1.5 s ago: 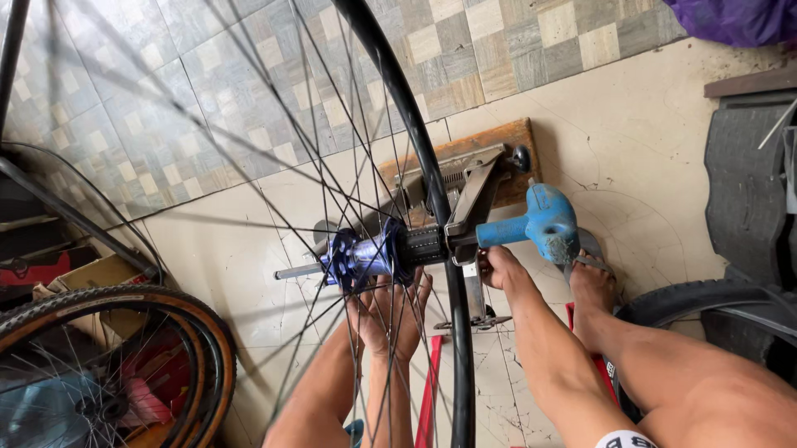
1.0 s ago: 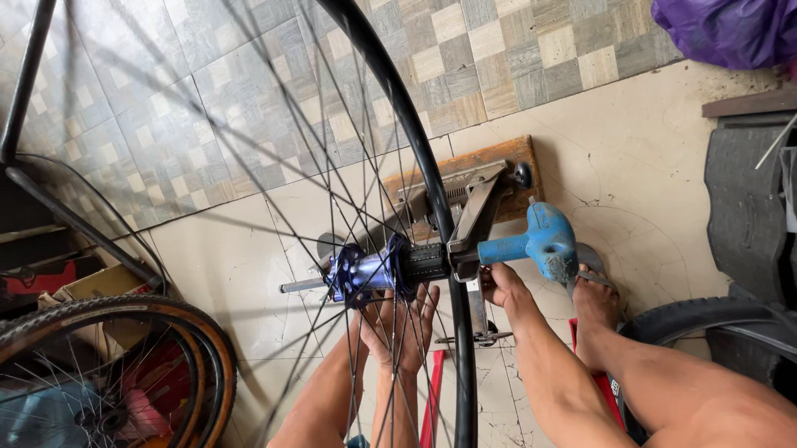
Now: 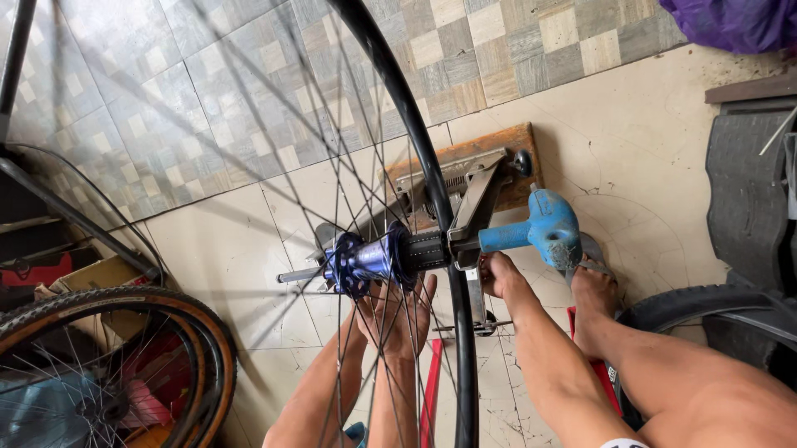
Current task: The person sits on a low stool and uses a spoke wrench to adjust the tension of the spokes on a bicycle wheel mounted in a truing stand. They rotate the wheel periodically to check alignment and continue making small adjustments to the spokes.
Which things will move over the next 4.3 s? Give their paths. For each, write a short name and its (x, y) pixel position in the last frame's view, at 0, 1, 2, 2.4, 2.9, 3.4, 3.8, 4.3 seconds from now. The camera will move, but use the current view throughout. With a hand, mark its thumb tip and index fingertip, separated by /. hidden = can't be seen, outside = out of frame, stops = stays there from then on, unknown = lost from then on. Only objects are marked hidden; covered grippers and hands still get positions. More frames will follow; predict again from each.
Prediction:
bicycle wheel with blue hub: (370, 260) (403, 192) (394, 294) (394, 295) (381, 271) (370, 280) (367, 271) (373, 256)
small red spoke wrench: hidden hidden hidden hidden hidden (502, 387) (513, 366) (501, 365)
left hand: (352, 296)/(397, 263) (402, 301)/(424, 284) (371, 394)/(395, 346) (377, 396)/(407, 349) (388, 369)/(414, 323) (401, 371)/(413, 326) (399, 365)/(410, 322) (406, 354)/(415, 315)
right hand: (475, 248)/(483, 256) (489, 248)/(492, 236) (490, 354)/(487, 335) (483, 345)/(480, 325) (523, 336)/(521, 306) (484, 399)/(486, 367) (498, 377)/(500, 341) (510, 382)/(512, 347)

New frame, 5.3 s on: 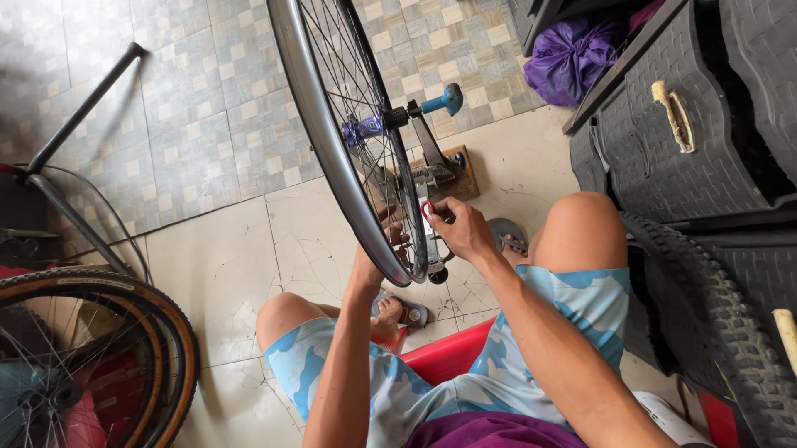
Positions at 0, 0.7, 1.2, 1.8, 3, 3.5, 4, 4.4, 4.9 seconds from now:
small red spoke wrench: (428, 212) (429, 213) (429, 215) (429, 216) (426, 242) (420, 247) stops
left hand: (399, 226)/(395, 212) (394, 237)/(391, 240) (397, 227)/(400, 216) (389, 225)/(397, 217) (414, 232)/(412, 229) (415, 234)/(412, 240) stops
right hand: (430, 217)/(436, 214) (432, 219)/(438, 217) (432, 220)/(436, 218) (432, 220)/(436, 219) (426, 248)/(431, 246) (423, 250)/(424, 247) (420, 260)/(424, 235) (416, 256)/(419, 225) (421, 255)/(424, 216)

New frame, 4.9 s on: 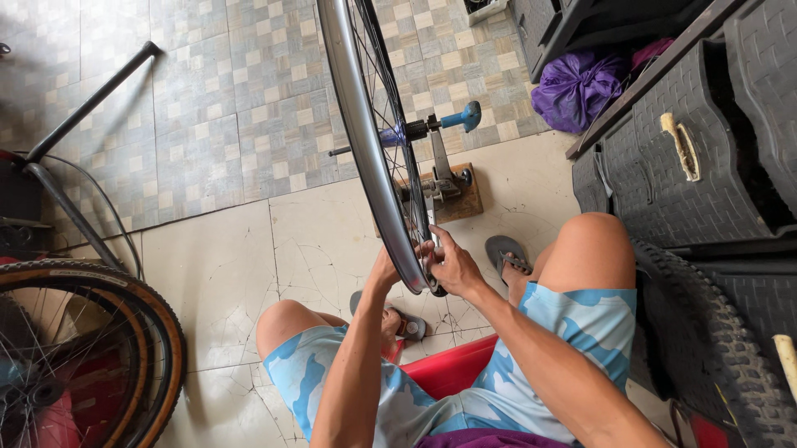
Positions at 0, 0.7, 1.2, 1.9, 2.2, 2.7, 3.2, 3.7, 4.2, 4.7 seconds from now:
small red spoke wrench: (428, 254) (426, 251) (427, 255) (441, 237) (433, 246) (430, 251) (432, 253) (437, 252) (431, 253) (429, 259)
left hand: (428, 247)/(416, 248) (427, 247)/(420, 253) (420, 236)/(416, 244) (421, 240)/(422, 233) (427, 241)/(422, 237) (424, 243)/(417, 240) (426, 250)/(422, 250) (431, 248)/(425, 251) (428, 248)/(426, 249) (433, 253)/(415, 253)
right hand: (428, 263)/(434, 225) (430, 258)/(433, 227) (422, 262)/(438, 226) (440, 239)/(443, 242) (433, 251)/(434, 251) (424, 263)/(435, 237) (431, 260)/(429, 227) (429, 262)/(435, 227) (423, 265)/(441, 224) (423, 267)/(441, 226)

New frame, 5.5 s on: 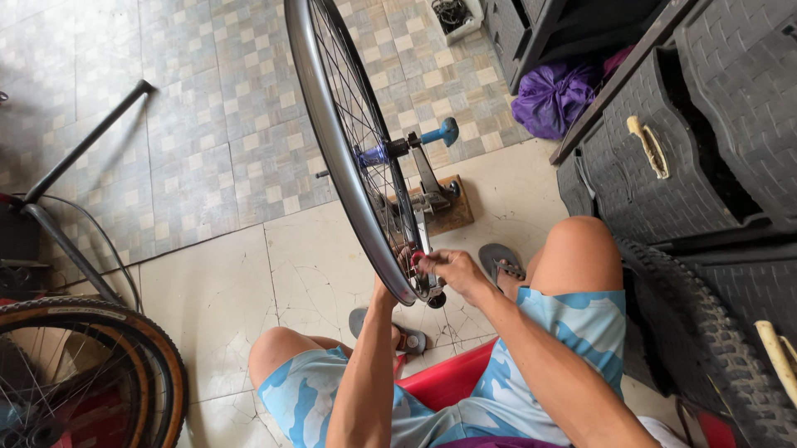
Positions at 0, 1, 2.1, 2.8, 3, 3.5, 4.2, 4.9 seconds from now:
left hand: (406, 250)/(411, 245) (414, 253)/(420, 252) (422, 259)/(413, 260) (422, 258)/(410, 260) (422, 252)/(414, 253) (394, 246)/(401, 244) (408, 251)/(410, 253) (420, 258)/(409, 264)
right hand: (423, 266)/(421, 265) (418, 272)/(427, 262) (420, 275)/(426, 241) (419, 271)/(434, 233) (417, 271)/(432, 235) (419, 268)/(415, 266) (423, 265)/(425, 265) (417, 275)/(424, 244)

